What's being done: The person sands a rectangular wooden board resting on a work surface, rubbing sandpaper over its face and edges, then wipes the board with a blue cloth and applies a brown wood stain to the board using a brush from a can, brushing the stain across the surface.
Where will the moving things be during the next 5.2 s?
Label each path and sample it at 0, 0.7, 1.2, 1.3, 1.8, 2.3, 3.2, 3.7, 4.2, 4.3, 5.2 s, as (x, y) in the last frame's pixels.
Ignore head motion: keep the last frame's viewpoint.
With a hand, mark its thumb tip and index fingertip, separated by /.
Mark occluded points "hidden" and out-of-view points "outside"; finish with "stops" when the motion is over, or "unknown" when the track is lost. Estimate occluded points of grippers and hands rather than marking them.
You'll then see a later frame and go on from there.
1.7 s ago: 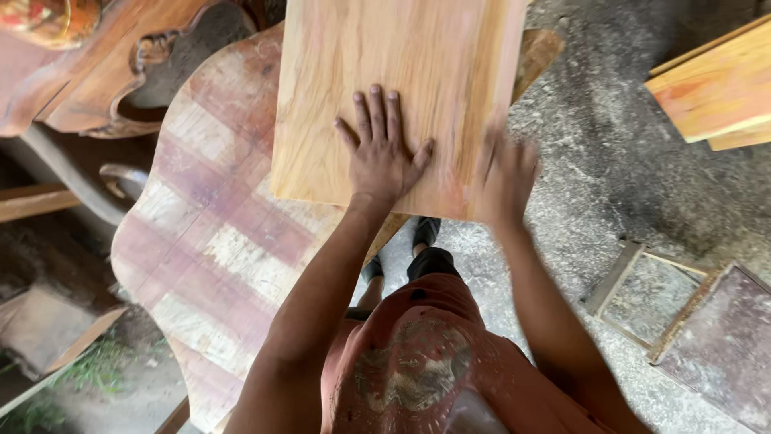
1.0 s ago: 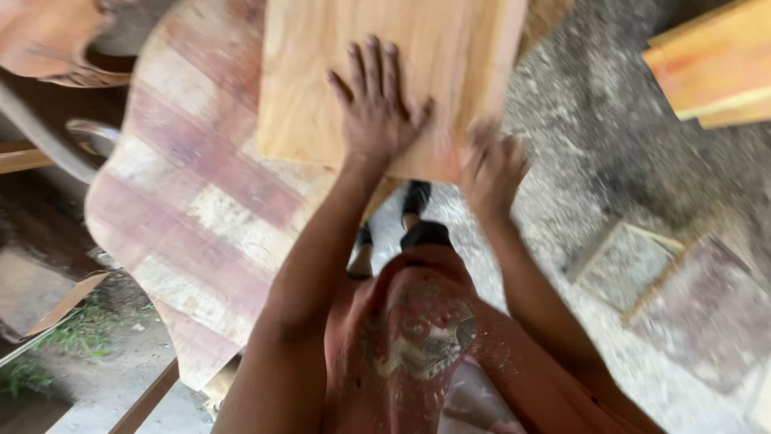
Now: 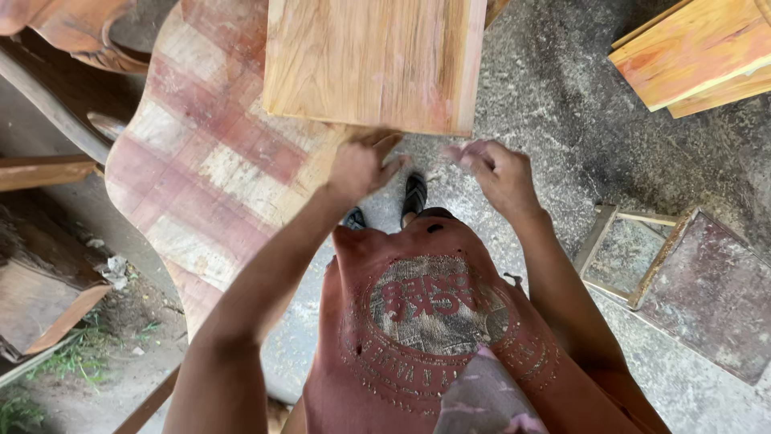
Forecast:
rectangular wooden board: (373, 48) (365, 52) (361, 13) (359, 15) (360, 4) (367, 12) (364, 12) (365, 11) (373, 20) (366, 38) (369, 8)
reddish sandpaper with tan backing: (467, 153) (422, 109) (410, 134) (413, 95) (425, 75) (413, 135) (430, 86) (413, 120) (414, 133) (424, 80) (392, 134)
left hand: (401, 160)/(396, 141) (445, 118)/(437, 91) (429, 128)/(431, 106) (427, 108)/(427, 81) (439, 99)/(431, 76) (439, 128)/(437, 104) (445, 120)/(445, 95) (431, 136)/(430, 103) (435, 140)/(431, 110) (444, 113)/(434, 82) (412, 131)/(409, 105)
right hand: (462, 157)/(469, 155) (400, 18)/outside (389, 17)/outside (389, 13)/outside outside (398, 1)/outside (404, 2)/outside (406, 4)/outside (409, 4)/outside (408, 5)/outside outside

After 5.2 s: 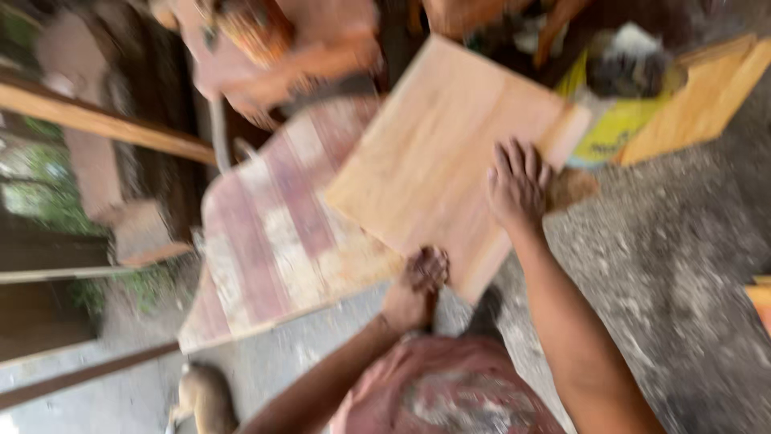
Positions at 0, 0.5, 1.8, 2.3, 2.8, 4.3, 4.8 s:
rectangular wooden board: (458, 164) (459, 163) (453, 180) (440, 190) (435, 194) (445, 185) (442, 193)
reddish sandpaper with tan backing: (429, 266) (449, 237) (473, 221) (416, 271) (433, 237) (386, 241) (414, 205)
left hand: (448, 272)/(455, 250) (462, 255)/(467, 230) (465, 263)/(474, 240) (445, 268)/(451, 245) (451, 245)/(455, 223) (416, 241)/(418, 220) (435, 215)/(436, 191)
right hand: (492, 170)/(499, 145) (497, 170)/(503, 143) (499, 172)/(507, 153) (501, 178)/(508, 159) (499, 177)/(503, 160) (496, 179)/(505, 154) (499, 180)/(506, 155)

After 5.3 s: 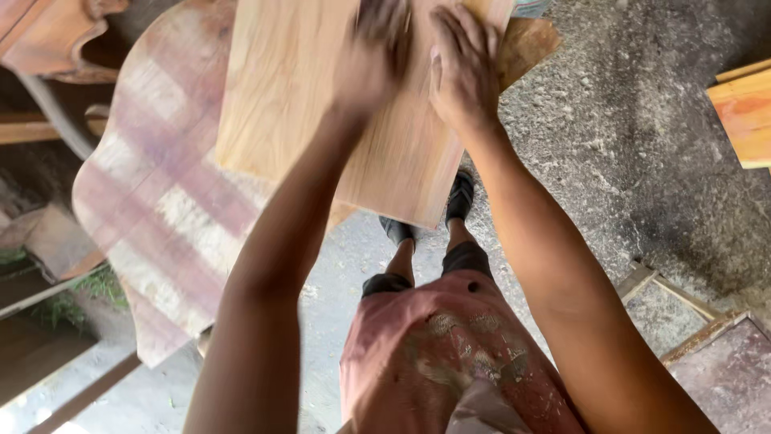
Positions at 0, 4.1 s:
rectangular wooden board: (361, 78) (377, 79)
reddish sandpaper with tan backing: (383, 18) (473, 82)
left hand: (401, 66)/(399, 24) (339, 105)/(282, 94)
right hand: (435, 44)/(433, 9) (492, 47)/(485, 57)

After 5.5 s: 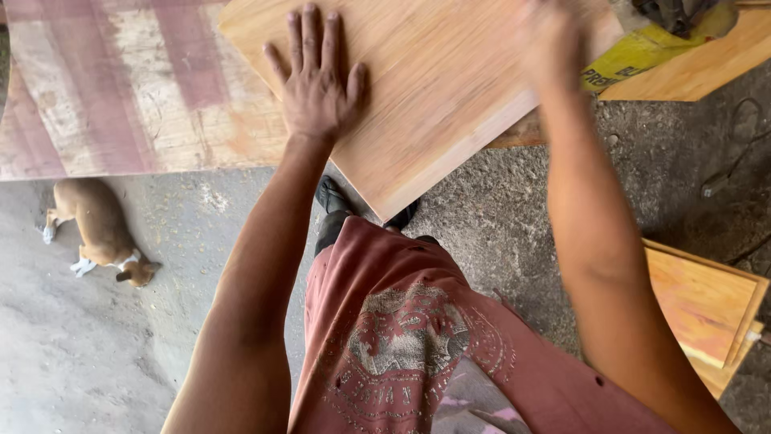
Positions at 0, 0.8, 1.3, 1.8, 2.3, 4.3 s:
rectangular wooden board: (416, 60) (422, 43) (419, 43) (419, 52) (416, 57) (361, 42)
reddish sandpaper with tan backing: (551, 14) outside (445, 59) outside (536, 47) hidden
left hand: (362, 62)/(327, 9) (365, 60)/(333, 8) (364, 65)/(329, 11) (363, 64)/(329, 10) (365, 63)/(329, 9) (303, 194)/(268, 195)
right hand: (497, 30)/(495, 9) outside (457, 29)/outside outside (517, 51)/(527, 22) outside

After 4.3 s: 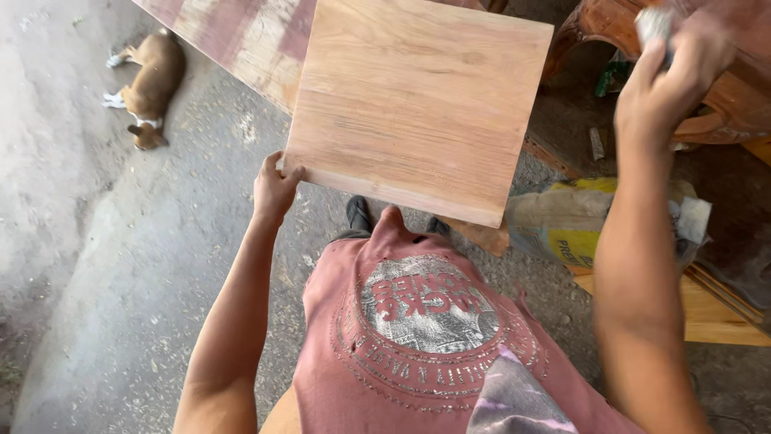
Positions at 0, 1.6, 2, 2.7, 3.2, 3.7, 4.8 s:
rectangular wooden board: (418, 106) (413, 132) (418, 129) (420, 123) (426, 122) (427, 118) (421, 117)
folded gray-green sandpaper: (654, 29) (327, 123) (361, 110) (510, 119) (440, 57) (386, 19) (505, 91)
left hand: (304, 165)/(282, 148) (344, 59)/(354, 30) (345, 62)/(349, 28) (340, 58)/(335, 23) (341, 61)/(343, 31) stops
right hand: (663, 49)/(668, 53) (342, 123)/(364, 115) (364, 123)/(380, 106) (462, 103)/(484, 94) (427, 50)/(447, 34) (400, 24)/(416, 5) (482, 76)/(502, 67)

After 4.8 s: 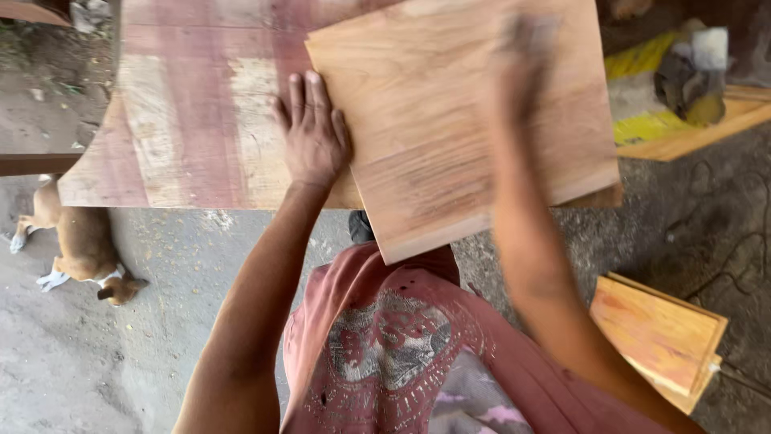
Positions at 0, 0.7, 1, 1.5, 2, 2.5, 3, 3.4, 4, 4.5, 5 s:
rectangular wooden board: (464, 115) (466, 125) (466, 123) (452, 130) (448, 132) (455, 138) (465, 149) (483, 134) (457, 119) (453, 121) (449, 120)
folded gray-green sandpaper: (530, 34) (595, 73) (460, 121) (593, 121) (585, 158) (507, 191) (467, 254) (387, 188) (278, 250) (412, 202) (396, 177)
left hand: (338, 109)/(313, 73) (336, 106)/(311, 71) (335, 105)/(321, 71) (330, 103)/(313, 67) (337, 107)/(307, 67) (343, 99)/(314, 65) (455, 273)/(456, 242) (400, 202)/(397, 178) (292, 252)/(279, 227) (404, 212)/(409, 183) (421, 183)/(426, 155)
right hand: (498, 33)/(508, 9) (539, 79)/(551, 63) (473, 112)/(470, 102) (541, 117)/(535, 112) (534, 154)/(550, 138) (496, 192)/(511, 166) (483, 255)/(484, 239) (556, 100)/(577, 80) (496, 121)/(507, 74) stops

